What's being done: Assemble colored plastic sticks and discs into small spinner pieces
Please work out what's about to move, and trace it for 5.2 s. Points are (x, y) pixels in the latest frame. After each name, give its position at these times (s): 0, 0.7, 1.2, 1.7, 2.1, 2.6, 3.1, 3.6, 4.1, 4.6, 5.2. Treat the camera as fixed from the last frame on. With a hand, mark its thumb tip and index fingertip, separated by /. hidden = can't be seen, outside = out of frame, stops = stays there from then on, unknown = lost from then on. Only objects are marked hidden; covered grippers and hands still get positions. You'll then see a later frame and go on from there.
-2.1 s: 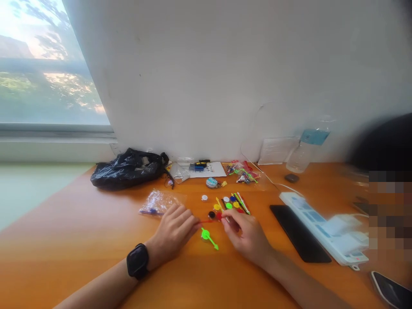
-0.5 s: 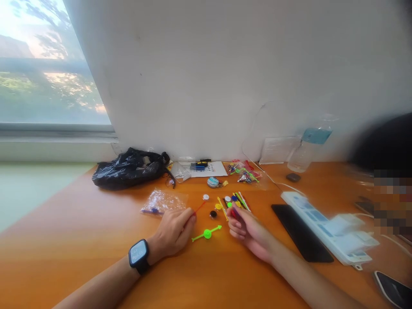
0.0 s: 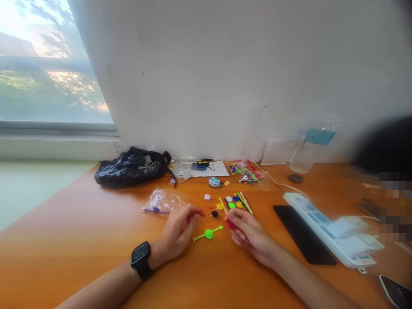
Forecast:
red plastic stick: (204, 211) (207, 224) (212, 230) (216, 231) (216, 237) (223, 231) (222, 220) (209, 214) (206, 216) (202, 214) (203, 222)
red plastic disc: (230, 224) (218, 229) (217, 231) (217, 233) (217, 239) (223, 233) (224, 226) (208, 215) (204, 216) (203, 214) (200, 222)
left hand: (197, 215)/(203, 217) (208, 228)/(214, 228) (208, 234)/(220, 230) (213, 245)/(219, 234) (212, 244)/(220, 236) (210, 241)/(225, 235) (222, 235)/(226, 228) (208, 217)/(206, 213) (200, 213)/(203, 212) (203, 210)/(202, 211) (202, 217)/(197, 226)
right hand: (227, 212)/(229, 223) (219, 234)/(224, 231) (217, 237)/(219, 236) (220, 241)/(219, 242) (222, 244)/(220, 222) (219, 243)/(221, 217) (217, 233)/(207, 228) (219, 229)/(211, 218) (245, 201)/(228, 197) (253, 205)/(265, 248) (247, 199)/(243, 230)

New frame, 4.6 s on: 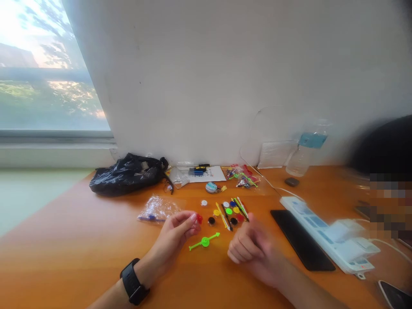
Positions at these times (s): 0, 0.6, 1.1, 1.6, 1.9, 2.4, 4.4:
red plastic stick: (198, 220) (199, 228) (199, 222) (202, 223) (198, 228) (196, 222) (210, 237)
red plastic disc: (199, 220) (196, 228) (196, 219) (199, 222) (196, 229) (193, 224) (210, 237)
left hand: (199, 216)/(198, 217) (198, 224)/(193, 233) (198, 215)/(194, 220) (198, 223)/(197, 225) (196, 225)/(193, 232) (191, 221)/(191, 226) unknown
right hand: (248, 210)/(261, 254) (243, 204)/(239, 236) (227, 214)/(220, 220) (249, 204)/(258, 249) (245, 201)/(241, 232) (241, 205)/(234, 228) (213, 235)/(219, 244)

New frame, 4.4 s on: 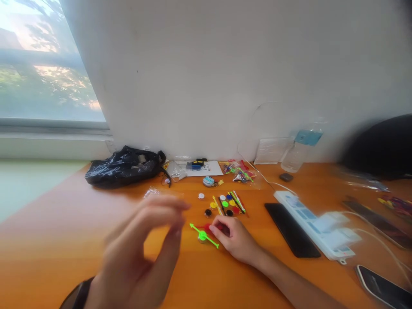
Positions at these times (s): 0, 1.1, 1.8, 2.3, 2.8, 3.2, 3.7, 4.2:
green arrow spinner: (203, 235) (203, 235) (193, 243) (186, 236) (180, 231) (174, 226) (168, 224) (168, 224)
red plastic stick: (206, 227) (203, 226) (200, 218) (189, 208) (185, 214) (184, 212) (180, 208) (180, 208)
red plastic disc: (207, 228) hidden hidden hidden (185, 217) (183, 214) (179, 210) (179, 210)
right hand: (209, 226)/(214, 235) (208, 229)/(209, 224) (207, 249)/(207, 245) (218, 219)/(218, 213) (219, 225)/(215, 212) (219, 221)/(218, 212) (219, 223)/(218, 211) (224, 220)/(219, 217)

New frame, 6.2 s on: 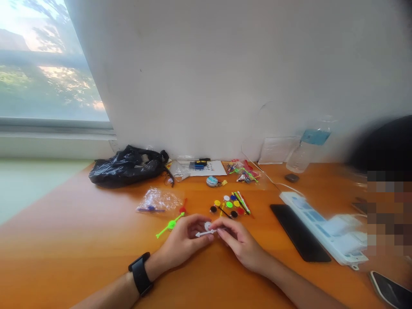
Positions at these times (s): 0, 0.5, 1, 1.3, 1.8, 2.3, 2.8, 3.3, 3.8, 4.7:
white plastic disc: (208, 226) (208, 228) (209, 228) (209, 228) (208, 230) (208, 228) (213, 233) (210, 228) (208, 225) (208, 230)
white plastic stick: (206, 233) (208, 231) (210, 230) (210, 230) (209, 231) (212, 227) (217, 235) (213, 226) (211, 226) (211, 233)
left hand: (217, 237)/(216, 227) (212, 232)/(214, 228) (208, 231)/(212, 229) (208, 231)/(212, 231) (206, 232)/(212, 233) (209, 235)/(213, 233) (213, 232)/(215, 228) (210, 229)/(209, 226) (209, 226)/(206, 224) (207, 233)/(207, 234)
right hand: (216, 229)/(211, 230) (217, 231)/(214, 227) (219, 231)/(216, 235) (218, 231)/(215, 238) (218, 233)/(216, 240) (221, 228)/(217, 232) (221, 223)/(215, 219) (236, 210)/(241, 246) (234, 208)/(231, 241) (220, 220)/(215, 224)

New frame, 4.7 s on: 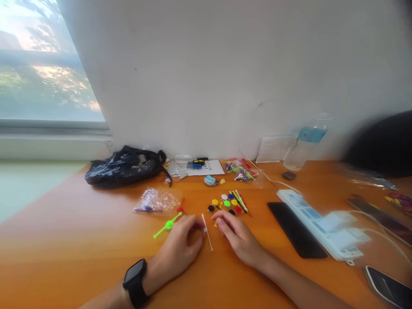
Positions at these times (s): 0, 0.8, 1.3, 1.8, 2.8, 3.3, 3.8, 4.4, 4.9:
white plastic disc: (205, 229) hidden hidden hidden (190, 223) stops
white plastic stick: (207, 232) (200, 235) (195, 228) (190, 221) stops
yellow plastic stick: (218, 216) (218, 216) (212, 216) (214, 221) (221, 237) (220, 241) (218, 250) (219, 257) (212, 231)
yellow plastic disc: (215, 202) (215, 202) (215, 202) (215, 202) (215, 202) (215, 201) (212, 233) (214, 237) (214, 237)
left hand: (204, 232)/(205, 233) (210, 243)/(210, 244) (190, 229)/(204, 227) (213, 253)/(216, 242) (215, 256)/(218, 258) (215, 258)/(214, 261) (211, 259)/(212, 268) (210, 261)/(220, 272) (206, 236)/(211, 236)
right hand: (218, 219)/(213, 223) (215, 226)/(217, 234) (215, 229)/(211, 216) (220, 217)/(213, 204) (217, 216)/(212, 203) (218, 216)/(212, 202) (216, 230)/(211, 231) (217, 224)/(223, 238) (214, 226)/(224, 238)

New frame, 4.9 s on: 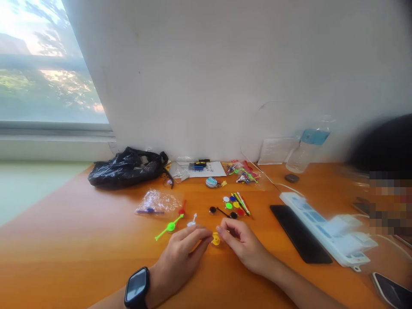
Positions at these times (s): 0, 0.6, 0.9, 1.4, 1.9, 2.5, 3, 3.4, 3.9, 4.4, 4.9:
yellow plastic stick: (214, 233) (213, 231) (218, 227) (224, 216) (213, 231) (212, 229) (218, 236) (219, 237) (218, 236) (216, 235) (214, 241)
left hand: (207, 239)/(213, 239) (207, 236)/(205, 245) (210, 243)/(209, 247) (202, 236)/(209, 221) (207, 235)/(211, 237) (201, 231)/(206, 235) (208, 241)/(214, 248) (211, 246)/(220, 253) (211, 247)/(219, 257) (210, 248)/(216, 256) (211, 250)/(215, 231)
right hand: (216, 229)/(226, 241) (217, 229)/(215, 239) (216, 229)/(215, 235) (222, 218)/(225, 223) (217, 228)/(213, 234) (219, 224)/(215, 220) (221, 231)/(217, 227) (223, 233)/(217, 226) (223, 235)/(216, 228) (221, 234)/(216, 234) (220, 230)/(214, 227)

